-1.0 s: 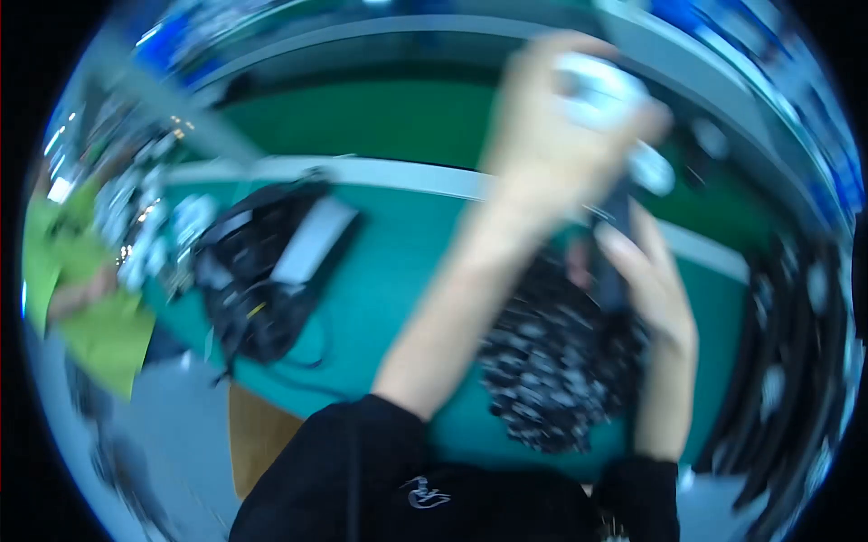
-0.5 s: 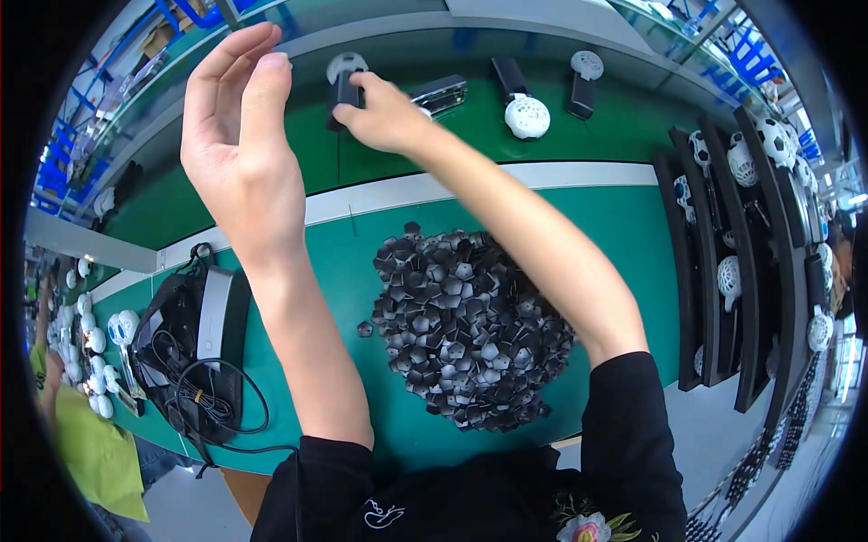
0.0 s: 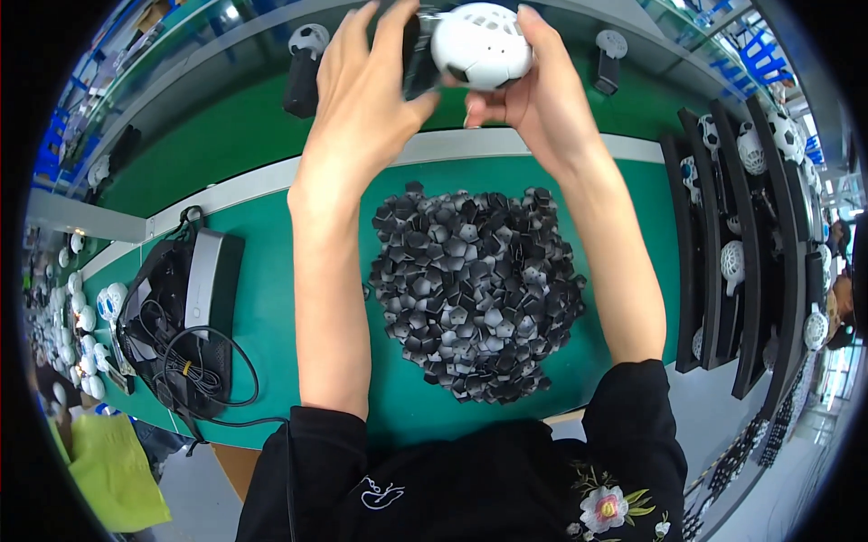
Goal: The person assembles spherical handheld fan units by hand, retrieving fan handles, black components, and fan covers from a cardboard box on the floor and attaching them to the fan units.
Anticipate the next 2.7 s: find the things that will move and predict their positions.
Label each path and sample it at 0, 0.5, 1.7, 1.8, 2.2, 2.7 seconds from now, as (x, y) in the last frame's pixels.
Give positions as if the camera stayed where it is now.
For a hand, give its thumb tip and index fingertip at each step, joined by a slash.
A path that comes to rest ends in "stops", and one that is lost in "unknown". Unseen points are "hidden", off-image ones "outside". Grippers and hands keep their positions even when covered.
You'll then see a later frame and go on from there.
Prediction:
soccer-ball fan with clear and black handle: (454, 49) (376, 79) (373, 49) (391, 41) (474, 67) (549, 110)
left hand: (412, 52)/(403, 25) (421, 33)/(425, 24) (216, 33)/outside (243, 22)/outside outside (569, 75)/(525, 18)
right hand: (501, 33)/(464, 45) (431, 189)/(441, 179) (472, 137)/(454, 123) (491, 121)/(475, 105) (596, 82)/(578, 67) (619, 104)/(612, 70)

